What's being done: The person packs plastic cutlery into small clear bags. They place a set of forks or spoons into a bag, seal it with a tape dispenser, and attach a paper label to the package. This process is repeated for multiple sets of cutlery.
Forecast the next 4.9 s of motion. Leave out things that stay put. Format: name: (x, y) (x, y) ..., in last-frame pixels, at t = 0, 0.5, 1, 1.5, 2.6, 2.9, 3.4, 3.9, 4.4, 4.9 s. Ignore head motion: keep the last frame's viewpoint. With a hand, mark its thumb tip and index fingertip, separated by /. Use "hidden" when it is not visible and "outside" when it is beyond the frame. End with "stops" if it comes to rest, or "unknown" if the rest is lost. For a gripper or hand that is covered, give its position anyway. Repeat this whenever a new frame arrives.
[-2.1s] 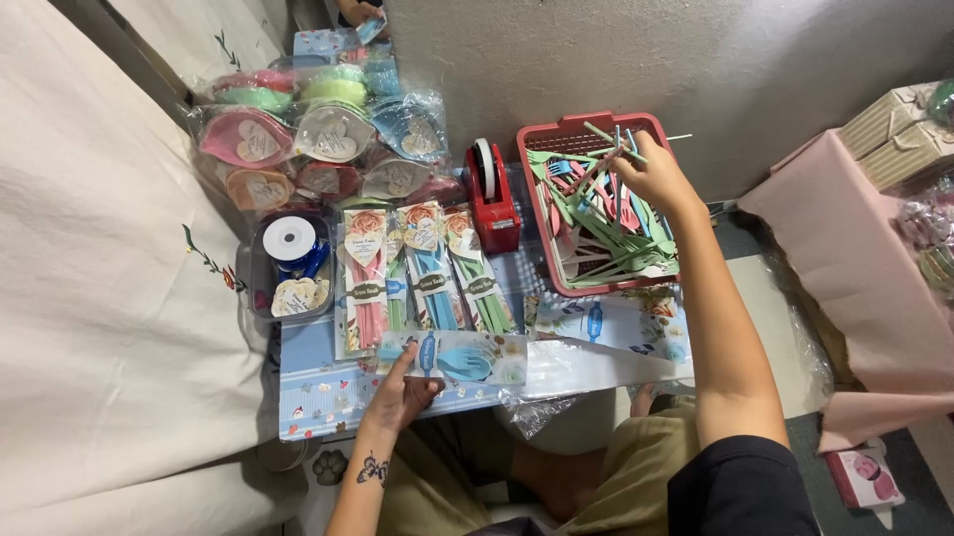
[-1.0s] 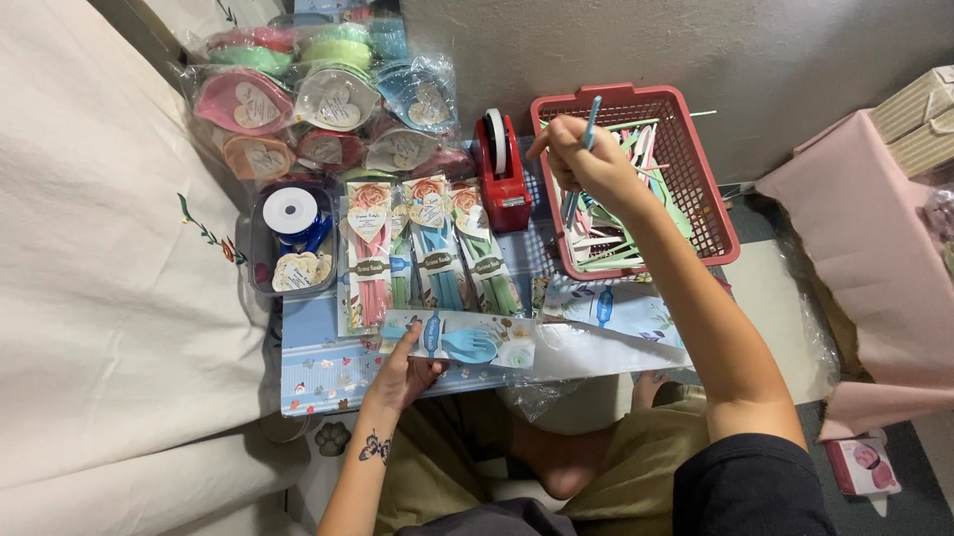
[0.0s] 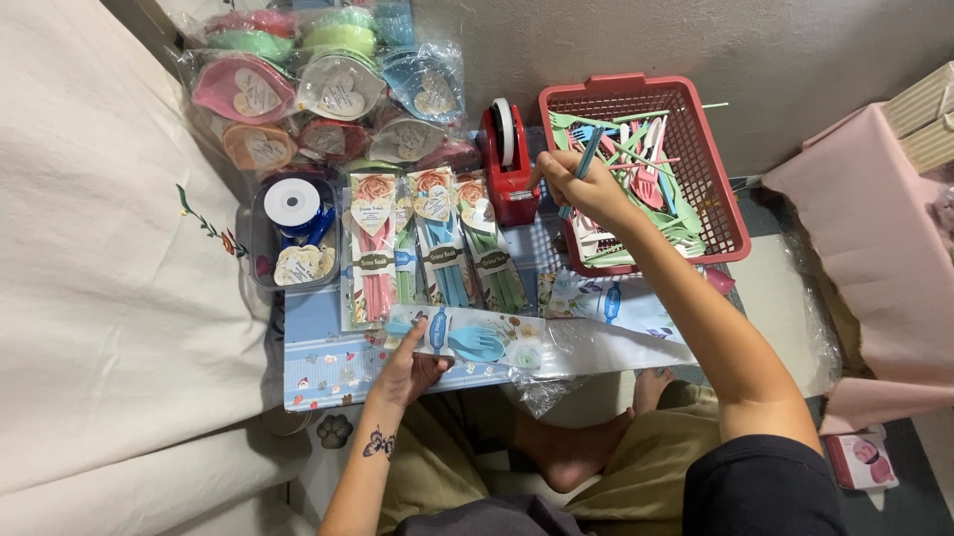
clear bag with floral card and blue cutlery: (464, 337) (454, 330) (447, 322) (451, 318) (458, 316) (450, 312) (447, 313) (447, 313) (449, 323) (451, 326)
blue plastic chopsticks: (583, 167) (585, 151) (632, 332) (551, 306) (512, 308) (498, 296) (495, 295) (478, 302) (456, 314) (445, 318)
left hand: (424, 318)/(445, 326) (413, 312)/(435, 322) (404, 315)/(429, 320) (405, 320)/(428, 319) (407, 314)/(425, 312) (403, 321)/(446, 334) (419, 326)/(432, 343) (425, 324)/(431, 341) (426, 328)/(429, 346) (427, 333)/(431, 346)
right hand: (543, 154)/(533, 183) (537, 177)/(553, 214) (663, 326)/(654, 305) (611, 304)/(593, 280) (565, 322)/(551, 268) (574, 299)/(570, 289) (572, 289)/(563, 279) (554, 298)/(539, 285) (528, 312)/(536, 296) (515, 320)/(513, 302)

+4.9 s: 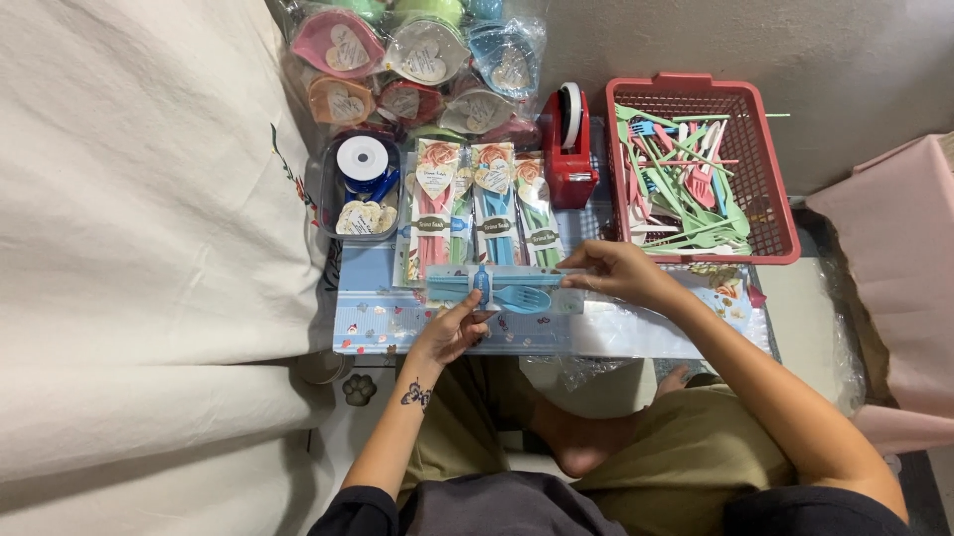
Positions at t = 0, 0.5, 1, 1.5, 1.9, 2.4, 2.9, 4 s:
clear bag with floral card and blue cutlery: (504, 289) (495, 294) (401, 360) (386, 363) (389, 358) (389, 359) (389, 360) (467, 269)
blue plastic chopsticks: (501, 280) (492, 283) (388, 353) (372, 359) (375, 353) (376, 354) (376, 355) hidden
heart-shaped paper label: hidden hidden hidden hidden hidden hidden (355, 201) (603, 235)
left hand: (478, 295)/(480, 307) (475, 289)/(477, 314) (365, 374)/(377, 388) (351, 381)/(359, 396) (353, 377)/(356, 400) (357, 376)/(358, 395) (358, 378)/(358, 402) (453, 280)/(443, 306)
right hand: (570, 288)/(568, 272) (560, 286)/(567, 276) (457, 234)/(448, 232) (364, 225)/(360, 211) (367, 232)/(349, 201) (358, 219)/(345, 203) (349, 197)/(351, 196) (609, 243)/(604, 231)

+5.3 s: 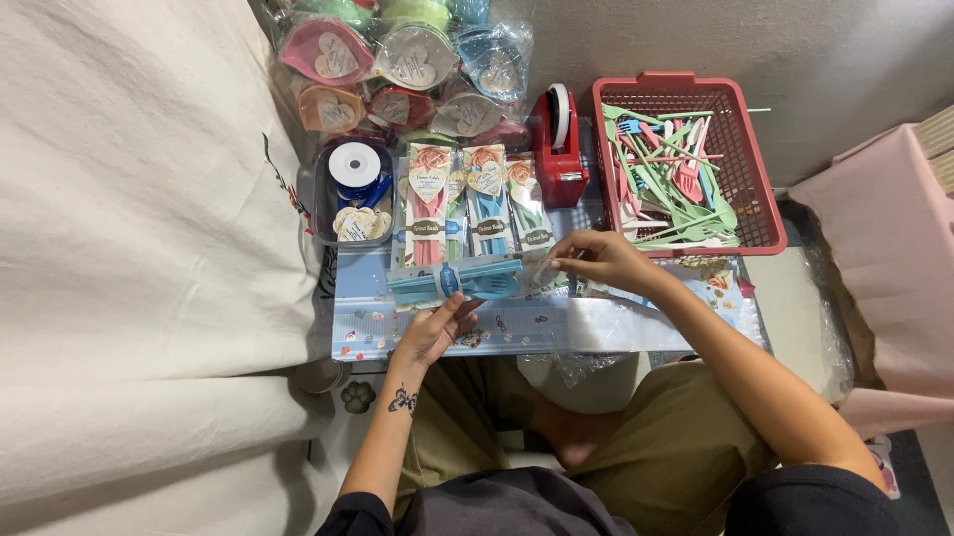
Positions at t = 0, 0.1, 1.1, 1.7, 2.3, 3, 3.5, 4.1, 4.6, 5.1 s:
clear bag with floral card and blue cutlery: (468, 278) (468, 278) (466, 274) (466, 278) (478, 377) (547, 386) (544, 409) (509, 262) (492, 255) (486, 256)
heart-shaped paper label: (543, 271) (541, 270) (522, 266) (492, 276) (501, 361) hidden hidden hidden hidden hidden
left hand: (461, 294)/(467, 301) (460, 294)/(466, 300) (453, 293)/(460, 301) (456, 291)/(466, 295) (461, 385)/(461, 324) (536, 410)/(547, 377) (514, 405)/(534, 397) (505, 320)/(493, 329) (489, 321)/(491, 326) (478, 315)/(483, 311)
right hand: (553, 269)/(549, 263) (557, 269)/(553, 263) (562, 239)/(544, 244) (550, 272)/(515, 261) (549, 329)/(521, 345) (593, 420)/(598, 361) (573, 414)/(568, 399) (549, 309)/(545, 304) (529, 311)/(527, 313) (518, 314)/(523, 312)

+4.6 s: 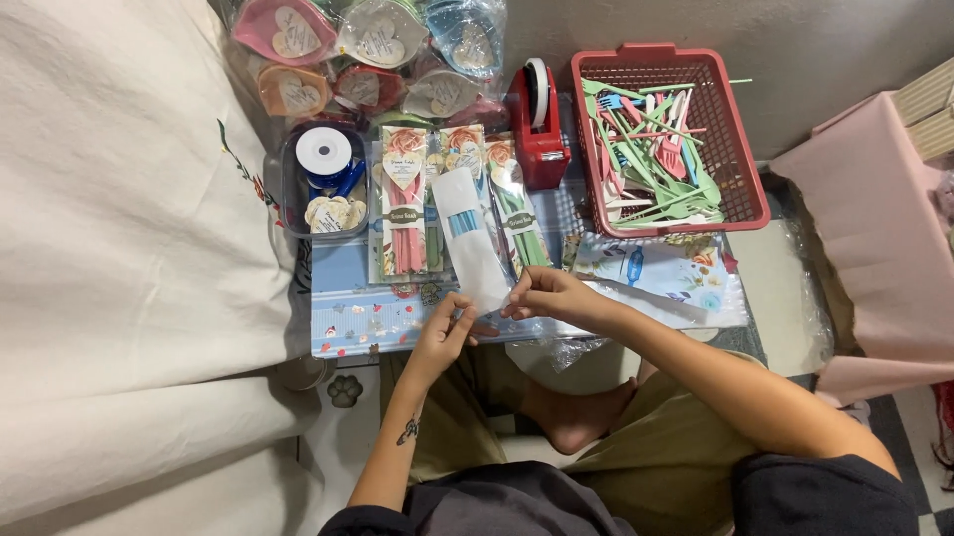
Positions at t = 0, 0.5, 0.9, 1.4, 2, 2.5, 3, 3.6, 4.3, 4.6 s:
left hand: (471, 310)/(474, 314) (460, 304)/(465, 299) (463, 303)/(480, 297) stops
right hand: (511, 297)/(510, 299) (500, 302)/(506, 299) (556, 216)/(550, 200) (560, 168)/(554, 125) (555, 170)/(546, 125) (555, 163)/(553, 118) (565, 139)/(568, 127) (558, 160)/(561, 146) (554, 182)/(561, 174) (557, 182)/(559, 177)

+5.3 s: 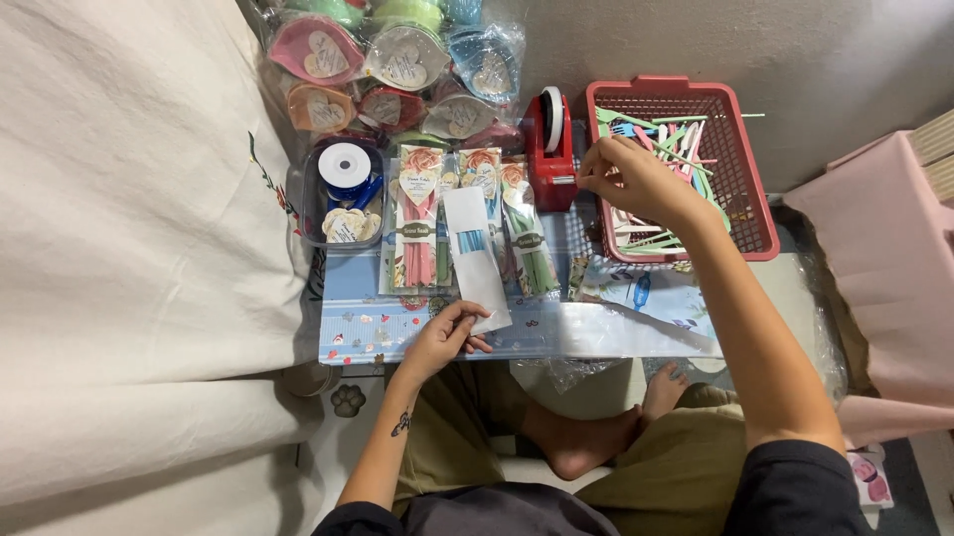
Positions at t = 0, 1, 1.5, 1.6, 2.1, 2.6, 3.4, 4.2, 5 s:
clear bag with floral card and blue cutlery: (475, 259) (475, 259) (472, 260) (472, 259) (473, 258) (474, 261) (517, 345) (461, 225) (441, 214)
piece of clear tape: (569, 180) (515, 253) (489, 265) (482, 272) (484, 286) hidden hidden hidden hidden
left hand: (470, 317)/(487, 311) (468, 320)/(485, 316) (467, 317)/(476, 290) (467, 316)/(474, 290) (465, 312)/(473, 287) (463, 319)/(467, 290) (481, 396)/(500, 367) (458, 333)/(462, 319) (453, 319)/(463, 298)
right hand: (584, 187)/(586, 171) (530, 275)/(521, 252) (539, 283)/(499, 272) (537, 287)/(491, 271) (523, 305)/(479, 297) (531, 305)/(482, 296) (516, 284)/(477, 265) (476, 282)/(484, 284) (498, 284)/(482, 251)

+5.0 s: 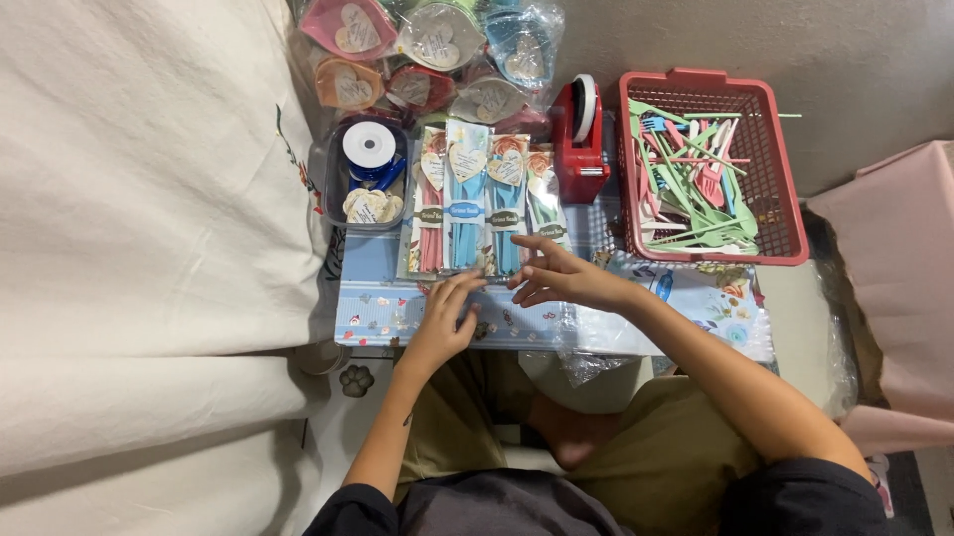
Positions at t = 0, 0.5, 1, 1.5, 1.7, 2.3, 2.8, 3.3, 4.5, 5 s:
empty clear plastic bag: hidden (656, 328) (657, 331) (656, 334) (660, 334) (560, 397) (481, 330) (493, 335) (390, 343) (361, 345)
left hand: (475, 305)/(486, 284) (487, 310)/(499, 311) (488, 312)/(498, 312) (486, 310)/(499, 310) (505, 325)/(517, 327) (550, 424)/(560, 427) (446, 329)/(463, 346) (462, 332)/(482, 347) (353, 338)/(367, 349) (327, 348)/(340, 354)
right hand: (526, 272)/(509, 238) (622, 323)/(625, 317) (581, 347)/(592, 319) (609, 340)/(622, 332) (602, 347)/(621, 332) (581, 461)/(572, 465) (573, 378)/(563, 370) (541, 375)/(533, 362) (606, 315)/(604, 324) (569, 376)/(569, 369)

